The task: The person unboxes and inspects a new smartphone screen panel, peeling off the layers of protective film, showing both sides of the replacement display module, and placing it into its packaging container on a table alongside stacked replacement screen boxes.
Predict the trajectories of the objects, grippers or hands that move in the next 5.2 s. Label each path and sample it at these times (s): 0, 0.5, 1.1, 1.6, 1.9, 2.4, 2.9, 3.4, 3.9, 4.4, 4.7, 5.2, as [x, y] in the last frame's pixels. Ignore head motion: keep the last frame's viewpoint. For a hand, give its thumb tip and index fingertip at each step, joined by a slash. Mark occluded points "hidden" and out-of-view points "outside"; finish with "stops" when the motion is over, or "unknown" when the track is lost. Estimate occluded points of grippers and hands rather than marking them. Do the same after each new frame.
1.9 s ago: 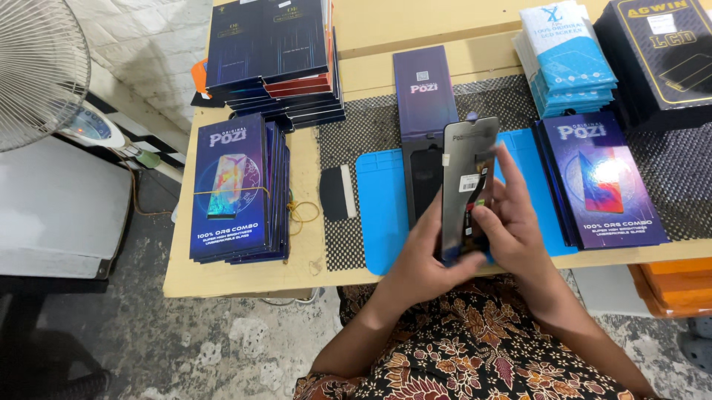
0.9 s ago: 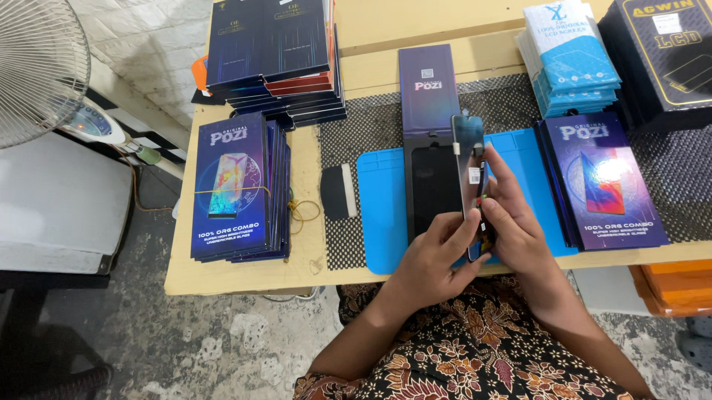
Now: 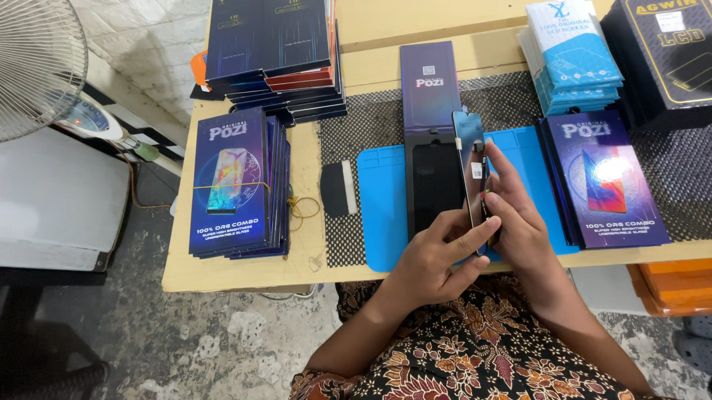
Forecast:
black phone screen panel: [471, 183] [473, 183] [478, 184] [495, 203] [508, 214] [505, 231] [506, 259] [496, 242] [475, 194] [453, 172] [492, 166] [462, 186]
left hand: [487, 257]/[499, 218] [480, 255]/[497, 216] [484, 266]/[502, 232] [507, 269]/[526, 251] [502, 264]/[490, 209] [494, 276]/[497, 261] [502, 321]/[502, 298] [481, 292]/[493, 289] [471, 243]/[457, 201] [461, 219]/[451, 196] [480, 221]/[482, 188] [436, 212]/[437, 181]
right hand: [492, 198]/[490, 150] [492, 199]/[491, 150] [498, 204]/[508, 143] [505, 224]/[497, 157] [495, 234]/[502, 176] [495, 225]/[513, 188] [505, 257]/[507, 214] [490, 237]/[502, 193] [486, 212]/[510, 153] [478, 232]/[477, 184] [487, 232]/[501, 174] [483, 198]/[500, 149]

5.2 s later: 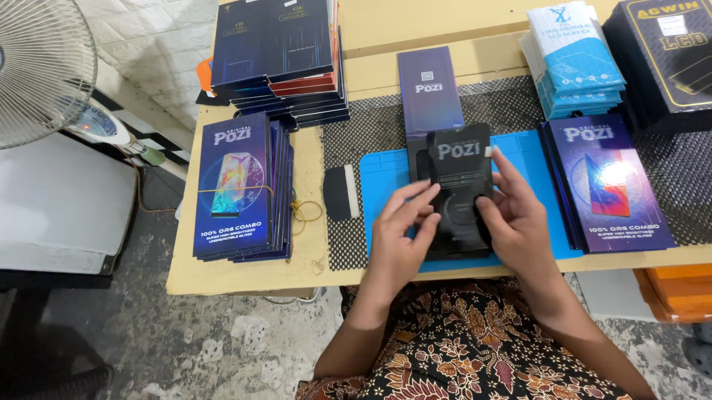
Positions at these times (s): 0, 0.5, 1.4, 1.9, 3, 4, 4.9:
black phone screen panel: [461, 189] [451, 185] [443, 199] [443, 208] [446, 211] hidden hidden
purple Pozi box with white sticker: [421, 176] [421, 176] [421, 176] [443, 205] [445, 211] [440, 210] [450, 203]
left hand: [435, 215]/[436, 184] [425, 204]/[434, 182] [422, 212]/[428, 192] [430, 221]/[437, 211] [432, 227]/[442, 208] [431, 274]/[412, 220] [440, 275]/[430, 225]
right hand: [482, 201]/[499, 152] [468, 201]/[483, 155] [454, 208]/[462, 175] [458, 208]/[458, 189] [458, 147]/[472, 101] [474, 283]/[468, 228] [487, 272]/[482, 229]

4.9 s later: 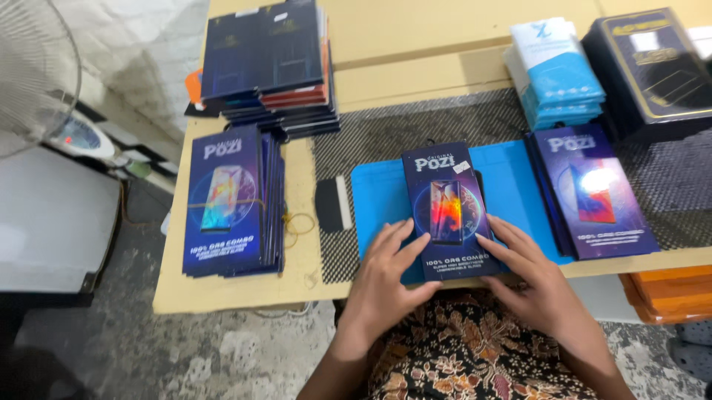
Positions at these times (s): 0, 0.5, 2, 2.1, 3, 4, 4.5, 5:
purple Pozi box with white sticker: [447, 211] [576, 205] [593, 194] stops
bundle of purple Pozi boxes: [222, 200] [222, 200] [222, 200] [222, 200] [407, 143] [366, 164] [449, 194] [437, 214]
yellow rubber band: [224, 203] [224, 203] [224, 203] [224, 203] [224, 203] [365, 169] [444, 200] [437, 220]
left hand: [438, 284]/[427, 233] [545, 295]/[547, 243] [564, 299]/[592, 251] [551, 300]/[579, 267] [437, 209]/[374, 162] [386, 235]/[341, 217] [459, 286]/[413, 251] [427, 267]/[399, 203]
right hand: [485, 280]/[478, 237] [598, 289]/[603, 244] [699, 291]/outside outside [464, 274]/[451, 242] [435, 269]/[421, 246] [468, 245]/[471, 198] [462, 250]/[457, 200]

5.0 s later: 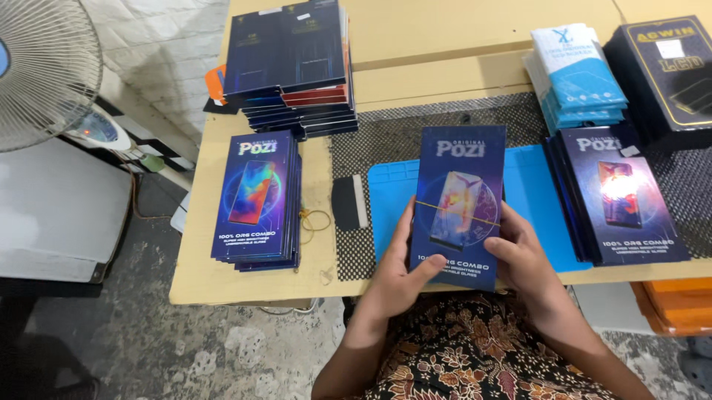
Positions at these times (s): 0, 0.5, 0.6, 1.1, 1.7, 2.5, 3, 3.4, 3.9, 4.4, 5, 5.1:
bundle of purple Pozi boxes: [458, 207] [443, 207] [447, 209] [453, 215] [415, 189] [457, 207] [474, 194] [472, 191] [461, 196] [363, 198] [339, 203] [339, 202]
yellow rubber band: [457, 213] [442, 215] [446, 218] [453, 227] [442, 246] [421, 241] [429, 264] [385, 240] [333, 211] hidden hidden hidden
left hand: [448, 260]/[418, 196] [420, 244]/[402, 198] [422, 244]/[406, 199] [422, 248]/[410, 202] [407, 232]/[376, 197] [439, 251]/[408, 195] [422, 240]/[425, 229] [339, 200]/[341, 194] [375, 225]/[378, 212] [337, 236]/[329, 209] [336, 236]/[317, 210] [339, 235]/[318, 209]
right hand: [480, 245]/[474, 195] [494, 220]/[502, 173] [485, 225]/[511, 170] [480, 242]/[523, 190] [474, 291]/[482, 283] [477, 255]/[497, 186] [501, 232]/[515, 182] [498, 228]/[512, 177] [489, 231]/[504, 178] [392, 238]/[402, 171] [365, 241]/[374, 181] [365, 241]/[373, 184]

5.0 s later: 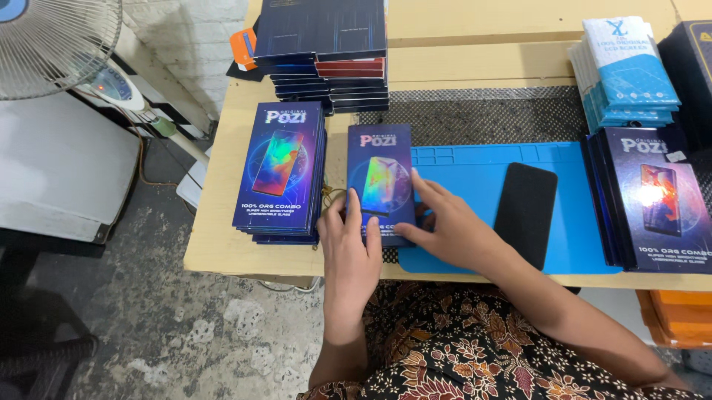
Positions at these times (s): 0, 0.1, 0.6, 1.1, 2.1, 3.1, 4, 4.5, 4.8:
purple Pozi box with white sticker: [660, 198] [660, 198] [660, 198] [621, 195] [496, 192] [501, 194] [495, 192] stops
black foam pad: [524, 213] [524, 213] [524, 213] [524, 213] [524, 213] [524, 213] [524, 213] [547, 217] [624, 180]
bundle of purple Pozi boxes: [380, 184] [380, 184] [405, 184] stops
left hand: [371, 219]/[352, 190] [373, 218]/[352, 190] [420, 239]/[411, 210] [553, 285]/[562, 252] [492, 259]/[463, 203] [482, 256]/[480, 250] [473, 253]/[477, 246] [469, 252]/[481, 244] [474, 250]/[482, 238]
right hand: [398, 228]/[412, 167] [398, 227]/[411, 170] [505, 242]/[518, 184] [593, 256]/[632, 210] [508, 263]/[514, 218] [556, 144]/[587, 100] [525, 199]/[537, 152] [550, 206]/[534, 171] [638, 162]/[666, 114]

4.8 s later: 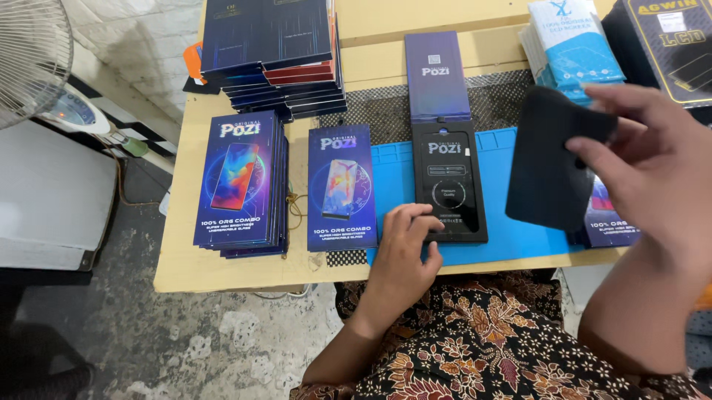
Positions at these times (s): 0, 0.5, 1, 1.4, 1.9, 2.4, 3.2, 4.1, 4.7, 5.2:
purple Pozi box with white sticker: [449, 182] [449, 182] [451, 183] [454, 181] [453, 183] [448, 182] [566, 171] [606, 176] [601, 191] [601, 191]
black foam pad: [554, 161] [453, 180] [454, 182] [454, 182] [454, 182] hidden hidden hidden hidden hidden
left hand: [434, 243]/[440, 230] [452, 250]/[451, 213] [456, 251]/[451, 215] [457, 248]/[451, 213] [457, 247]/[446, 209] [452, 258]/[415, 194] [530, 261]/[537, 222] [585, 281]/[589, 215] [446, 247]/[441, 203] [350, 232]/[321, 199]
right hand: [575, 141]/[594, 90] [463, 157]/[469, 109] [458, 140]/[470, 100] [465, 131]/[487, 86] [470, 122]/[485, 110] [481, 249]/[489, 209] [601, 251]/[608, 217] [653, 242]/[649, 209] [601, 252]/[582, 239] [380, 263]/[378, 203]

